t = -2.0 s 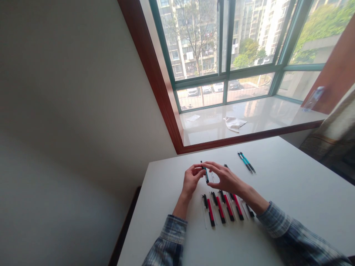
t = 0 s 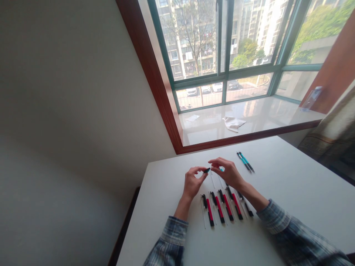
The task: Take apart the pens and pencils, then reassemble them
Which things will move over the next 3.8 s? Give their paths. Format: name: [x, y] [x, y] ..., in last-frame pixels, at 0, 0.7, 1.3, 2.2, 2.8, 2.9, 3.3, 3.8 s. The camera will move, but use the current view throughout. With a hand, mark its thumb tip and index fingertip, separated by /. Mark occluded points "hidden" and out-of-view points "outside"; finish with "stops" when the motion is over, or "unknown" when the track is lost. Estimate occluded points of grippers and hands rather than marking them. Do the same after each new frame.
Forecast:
teal pen barrel: [207, 170] [203, 169] [196, 164] [199, 167] [206, 170] [207, 170] [201, 166] [201, 166]
black pen grip section: [205, 171] [203, 168] [195, 163] [200, 166] [207, 169] [208, 169] [197, 163] [197, 163]
thin ink refill: [212, 180] [212, 180] [208, 180] [218, 150] [217, 158] [216, 159] [197, 158] [198, 157]
left hand: [208, 172]/[209, 168] [205, 170]/[205, 167] [197, 166]/[196, 163] [201, 168]/[200, 165] [209, 171]/[209, 168] [209, 171]/[209, 168] [202, 166]/[200, 164] [203, 166]/[200, 164]
right hand: [211, 168]/[209, 164] [211, 178]/[215, 178] [213, 174]/[213, 177] [220, 155]/[218, 154] [215, 161]/[215, 163] [213, 164]/[213, 165] [214, 170]/[208, 164] [214, 173]/[208, 169]

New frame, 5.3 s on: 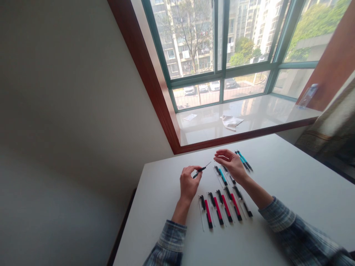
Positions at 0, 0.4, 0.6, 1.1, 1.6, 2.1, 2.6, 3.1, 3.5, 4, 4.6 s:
teal pen barrel: [198, 173] [199, 173] [199, 173] [200, 173] [200, 170] [200, 168] [199, 168] [204, 170] [207, 171] [195, 170] [195, 171]
black pen grip section: [202, 169] [203, 169] [204, 169] [204, 169] [198, 165] [197, 165] [197, 165] [205, 170] [211, 163] [216, 152] [214, 158]
thin ink refill: [207, 165] [209, 165] [210, 165] [209, 165] [201, 158] [199, 159] [198, 160] [210, 166] [207, 165] stops
small metal spring: [215, 159] [214, 160] [213, 161] [210, 163] [201, 155] [198, 156] [198, 158] [202, 159] [204, 160] [207, 161] hidden
left hand: [200, 172]/[203, 169] [202, 172]/[204, 170] [202, 172]/[204, 169] [203, 172]/[205, 169] [201, 168]/[200, 165] [201, 168]/[199, 165] [201, 168]/[200, 165] [206, 172]/[207, 168] [207, 174]/[207, 169] [197, 170]/[199, 168] [197, 171]/[200, 169]
right hand: [216, 159]/[217, 153] [215, 160]/[216, 154] [215, 161]/[215, 155] [211, 165]/[211, 157] [211, 164]/[210, 158] [211, 164]/[209, 161] [210, 166]/[209, 162] [207, 173]/[207, 166] [212, 165]/[212, 162] [219, 154]/[214, 151] [218, 156]/[214, 154]

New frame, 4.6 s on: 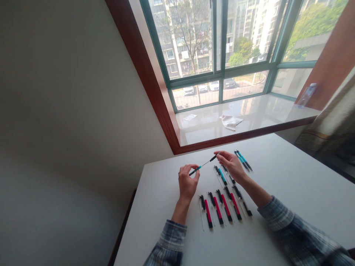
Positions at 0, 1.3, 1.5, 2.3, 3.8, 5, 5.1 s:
black pen grip section: [213, 158] [207, 165] [207, 165] [207, 165] [209, 167] stops
right hand: [217, 156]/[214, 154] [211, 162]/[211, 164] [211, 162]/[210, 163] [210, 164]/[210, 162] [209, 168]/[211, 168] [209, 168]/[212, 170] [209, 168]/[213, 171]

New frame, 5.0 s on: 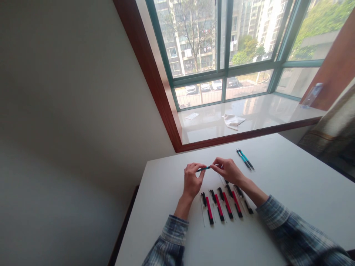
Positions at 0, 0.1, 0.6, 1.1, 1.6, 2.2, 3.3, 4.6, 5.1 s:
teal pen barrel: [203, 168] [204, 169] [208, 171] [253, 153] [248, 155] [244, 153] [254, 155] [247, 157] [247, 157]
black pen grip section: [211, 166] [212, 166] [216, 172] [263, 156] [254, 162] [251, 161] hidden [255, 166] [255, 166]
left hand: [205, 169]/[208, 168] [205, 169]/[208, 168] [205, 170]/[208, 168] [197, 169]/[197, 162] [197, 169]/[197, 164] [196, 167]/[197, 163] [199, 166]/[200, 163] [201, 169]/[204, 167] [202, 168]/[205, 167]
right hand: [211, 166]/[214, 169] [211, 166]/[215, 169] [217, 171]/[215, 171] [266, 159]/[266, 158] [257, 166]/[257, 166] [255, 164]/[255, 166] [261, 165]/[259, 166] [225, 172]/[216, 158] [222, 170]/[216, 160]

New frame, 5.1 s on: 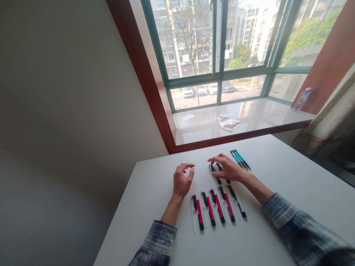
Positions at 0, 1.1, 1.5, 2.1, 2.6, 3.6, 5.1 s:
black pen grip section: [212, 167] [197, 167] [199, 168] [199, 169] [201, 169] [201, 170] [200, 167]
left hand: [193, 168]/[195, 167] [199, 169]/[199, 167] [200, 170]/[200, 168] [199, 171]/[200, 169] [199, 171]/[201, 169] [201, 172]/[202, 170] [204, 170]/[202, 165]
right hand: [214, 171]/[207, 160] [212, 173]/[211, 170] [212, 164]/[208, 162] [209, 164]/[207, 163] [207, 167]/[204, 166] [207, 168]/[207, 169] [204, 176]/[205, 175]

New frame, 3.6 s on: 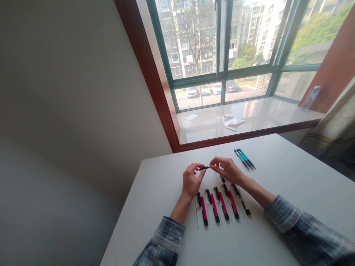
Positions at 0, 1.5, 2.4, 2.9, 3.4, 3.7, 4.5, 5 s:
teal pen barrel: [222, 178] [222, 178] [220, 174] [205, 171] [205, 172] [203, 172] [205, 167] [209, 168]
black pen grip section: [205, 168] [204, 165] [197, 162] [200, 159] [200, 160] [199, 160] [206, 164] [207, 168]
small silver pen tip: [210, 166] hidden [196, 158] [199, 155] [199, 156] [198, 157] hidden hidden
left hand: [206, 169]/[206, 168] [208, 167]/[206, 163] [203, 166]/[199, 161] [204, 165]/[203, 162] [205, 167]/[205, 163] [203, 166]/[204, 163] [208, 169]/[207, 166] [209, 170]/[210, 168]
right hand: [211, 166]/[211, 167] [208, 173]/[209, 172] [222, 180]/[214, 164] [208, 179]/[200, 160] [208, 180]/[200, 161] [215, 168]/[213, 162] [215, 162]/[213, 162] [213, 165]/[210, 163]

